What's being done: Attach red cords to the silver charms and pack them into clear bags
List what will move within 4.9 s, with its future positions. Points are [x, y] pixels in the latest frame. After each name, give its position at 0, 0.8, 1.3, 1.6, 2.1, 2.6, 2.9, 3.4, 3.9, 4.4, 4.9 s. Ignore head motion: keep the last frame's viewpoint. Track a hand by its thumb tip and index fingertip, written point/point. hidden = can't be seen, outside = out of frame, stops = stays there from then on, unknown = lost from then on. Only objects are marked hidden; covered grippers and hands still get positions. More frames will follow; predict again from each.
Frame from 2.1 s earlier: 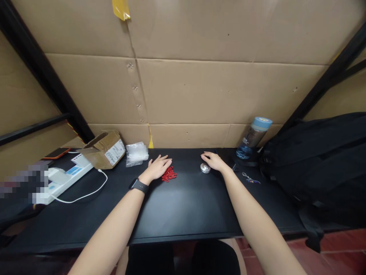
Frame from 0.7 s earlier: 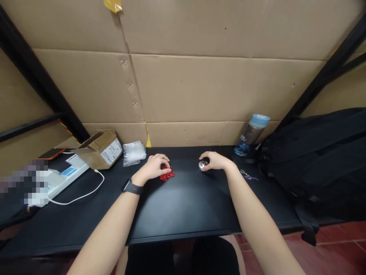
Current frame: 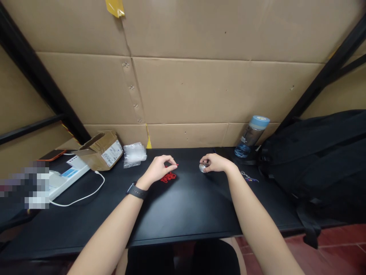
round silver charm: [203, 167] [203, 165] [180, 159] [178, 159] [178, 159] [178, 159] [178, 160] [177, 159] [177, 160] [184, 164] [189, 157]
short red cord: [176, 164] [178, 163] [178, 161] [176, 159] hidden hidden hidden hidden [177, 160] [185, 163] [190, 158]
left hand: [177, 166]/[175, 167] [179, 165]/[179, 165] [179, 161]/[179, 161] [175, 160]/[179, 163] [176, 158]/[178, 162] [176, 159]/[178, 163] [177, 160]/[177, 165] [177, 161]/[178, 166] [178, 159]/[177, 166] [175, 163]/[177, 158] [169, 169]/[170, 171]
right hand: [206, 171]/[201, 165] [208, 170]/[203, 164] [181, 167]/[179, 153] [180, 168]/[178, 154] [179, 167]/[178, 153] [178, 166]/[180, 157] [178, 167]/[179, 160] [177, 168]/[179, 160] [182, 162]/[179, 162] [188, 160]/[187, 161] [204, 172]/[202, 162]

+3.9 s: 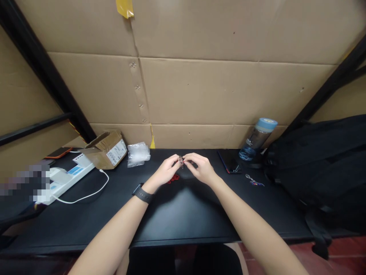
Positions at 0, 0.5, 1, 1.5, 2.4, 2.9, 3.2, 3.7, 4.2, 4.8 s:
round silver charm: [181, 161] [188, 165] [193, 159] stops
round silver charm: hidden hidden [207, 168] [206, 168] [182, 162] [181, 160] [182, 160] [188, 170] [191, 169] [191, 169]
short red cord: [182, 161] [189, 164] [194, 159] [194, 159] hidden hidden hidden hidden hidden hidden
short red cord: hidden hidden hidden [178, 162] [180, 161] [179, 160] [181, 160] [189, 169] [193, 169] [193, 169]
left hand: [182, 160]/[181, 167] [179, 163]/[181, 159] [172, 170]/[174, 171] [179, 163]/[178, 163] [183, 163]/[183, 163] [181, 161]/[182, 162] [180, 162]/[181, 162] [166, 156]/[167, 157] [140, 158]/[141, 152] [138, 152]/[139, 151]
right hand: [187, 163]/[183, 163] [192, 161]/[191, 162] [208, 174]/[205, 163] [209, 175]/[206, 167] [182, 170]/[182, 156] [182, 168]/[184, 157] [185, 163]/[185, 165] [190, 168]/[192, 169] [194, 161]/[191, 159] [197, 162]/[194, 163]

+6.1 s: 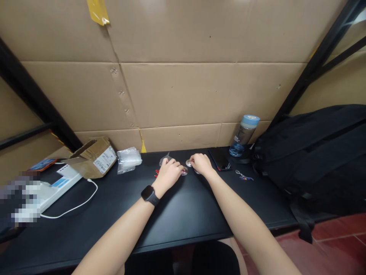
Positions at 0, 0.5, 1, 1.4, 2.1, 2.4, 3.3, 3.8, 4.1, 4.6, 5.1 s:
round silver charm: [189, 163] [190, 161] [185, 161] [180, 155] [174, 159] [175, 160] [185, 162] [187, 166] [188, 169] [183, 169] [179, 167]
round silver charm: [184, 172] [183, 169] [171, 154] [167, 155] [173, 159] [174, 161] [185, 164] [187, 168] [188, 170] [183, 172] [179, 168]
short red cord: hidden hidden hidden [183, 155] hidden hidden [187, 160] [189, 164] [190, 166] [185, 166] [181, 164]
short red cord: hidden hidden hidden [165, 155] [170, 159] [171, 160] hidden hidden hidden hidden hidden
small clear plastic bag: [165, 160] [167, 157] [167, 160] [166, 162] hidden hidden [166, 158] [176, 158] [175, 162] [174, 163] [176, 165]
left hand: [184, 171]/[186, 172] [179, 166]/[180, 169] [166, 155]/[167, 156] [162, 155]/[164, 156] [169, 159]/[170, 160] [170, 160]/[170, 160] [169, 169]/[172, 166] [177, 173]/[183, 172] [176, 175]/[186, 173] [173, 176]/[186, 177] [169, 178]/[185, 177]
right hand: [192, 161]/[191, 163] [194, 159]/[193, 161] [188, 157]/[189, 161] [184, 154]/[184, 158] [178, 156]/[178, 159] [175, 157]/[177, 157] [185, 166]/[184, 161] [188, 171]/[187, 164] [189, 173]/[188, 169] [187, 174]/[182, 167] [180, 169]/[180, 160]

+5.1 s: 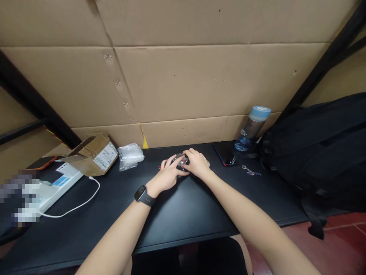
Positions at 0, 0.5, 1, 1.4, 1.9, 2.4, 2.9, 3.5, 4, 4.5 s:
round silver charm: [183, 163] [182, 160] [181, 158] [181, 162] [180, 160] [159, 153] [156, 152] [153, 150] stops
round silver charm: [182, 164] [182, 160] [181, 159] [181, 162] [180, 161] [159, 154] [156, 153] [153, 151] stops
round silver charm: [204, 166] [204, 166] [204, 166] [204, 166] [204, 166] [204, 166] [204, 166] [202, 165] [201, 162] [172, 159]
small clear plastic bag: [180, 161] [182, 160] [181, 157] [181, 160] [180, 160] [159, 153] [155, 149] [152, 150] stops
left hand: [173, 175]/[189, 174] [171, 167]/[179, 160] [175, 160]/[174, 161] [176, 163]/[179, 160] [180, 166]/[180, 161] [156, 153]/[156, 146] [160, 158]/[163, 154] [164, 165]/[165, 167] [175, 165]/[176, 165] [176, 159]/[178, 159]
right hand: [184, 165]/[183, 155] [190, 160]/[182, 158] [187, 161]/[187, 162] [189, 163]/[183, 161] [186, 159]/[183, 159] [190, 154]/[189, 151] [198, 165]/[195, 156] [205, 168]/[201, 163] [206, 164]/[199, 158] [179, 165]/[177, 154]

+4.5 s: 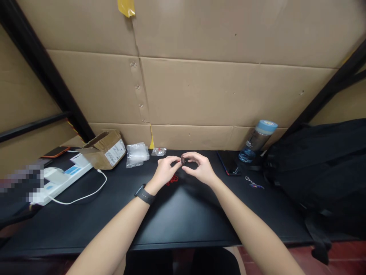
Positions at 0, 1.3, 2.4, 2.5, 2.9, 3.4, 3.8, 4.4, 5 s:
round silver charm: [182, 160] [182, 161] [183, 164] [182, 166] [191, 164] [194, 168] stops
round silver charm: hidden hidden hidden hidden hidden [206, 170] [206, 164] [187, 159] [183, 161]
short red cord: [180, 162] [181, 160] [183, 163] [184, 166] [190, 162] [195, 167] stops
short red cord: hidden hidden hidden hidden hidden hidden [175, 168] [183, 161] [180, 160]
left hand: [182, 162]/[183, 162] [180, 161]/[182, 163] [180, 162]/[181, 165] [179, 160]/[182, 159] [178, 168]/[181, 165] [176, 177]/[175, 177] [177, 170]/[177, 171] [182, 160]/[183, 156] [181, 160]/[182, 162]
right hand: [184, 167]/[183, 157] [181, 167]/[183, 160] [186, 166]/[184, 167] [187, 167]/[185, 168] [193, 160]/[191, 160] [208, 177]/[206, 168] [208, 170]/[204, 163] [188, 167]/[186, 155] [185, 168]/[183, 155]

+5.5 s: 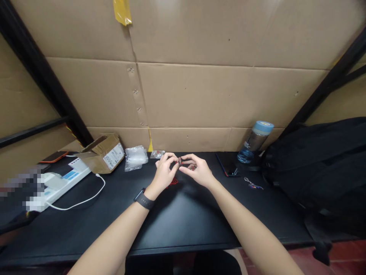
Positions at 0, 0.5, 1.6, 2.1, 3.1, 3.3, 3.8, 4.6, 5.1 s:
round silver charm: hidden hidden [187, 163] [184, 162] [189, 166] [188, 165] [196, 159] [196, 169] [190, 171]
round silver charm: [180, 161] [183, 177] [183, 166] [182, 162] [189, 167] [189, 166] [196, 160] [196, 171] [190, 173]
short red cord: hidden hidden [190, 163] [185, 162] [194, 163] [194, 163] [200, 157] [197, 167] [193, 170]
short red cord: [178, 161] [185, 174] [180, 166] [179, 162] [183, 166] [183, 165] [191, 159] hidden hidden
small clear plastic bag: hidden hidden hidden hidden [135, 157] [133, 157] [171, 152] [182, 164] [182, 164]
small clear plastic bag: hidden hidden hidden hidden hidden hidden [159, 151] [153, 165] [153, 165]
left hand: [177, 163]/[179, 164] [178, 163]/[179, 163] [179, 166]/[180, 169] [180, 163]/[180, 164] [134, 165]/[134, 162] [132, 158]/[131, 159] [172, 161]/[174, 163] [185, 177]/[190, 175] [184, 183]/[189, 178]
right hand: [181, 168]/[183, 161] [185, 172]/[186, 174] [191, 163]/[190, 165] [184, 162]/[185, 164] [185, 166]/[186, 160] [186, 165]/[186, 159] [193, 159]/[193, 153] [195, 175]/[193, 170] [191, 177]/[190, 173]

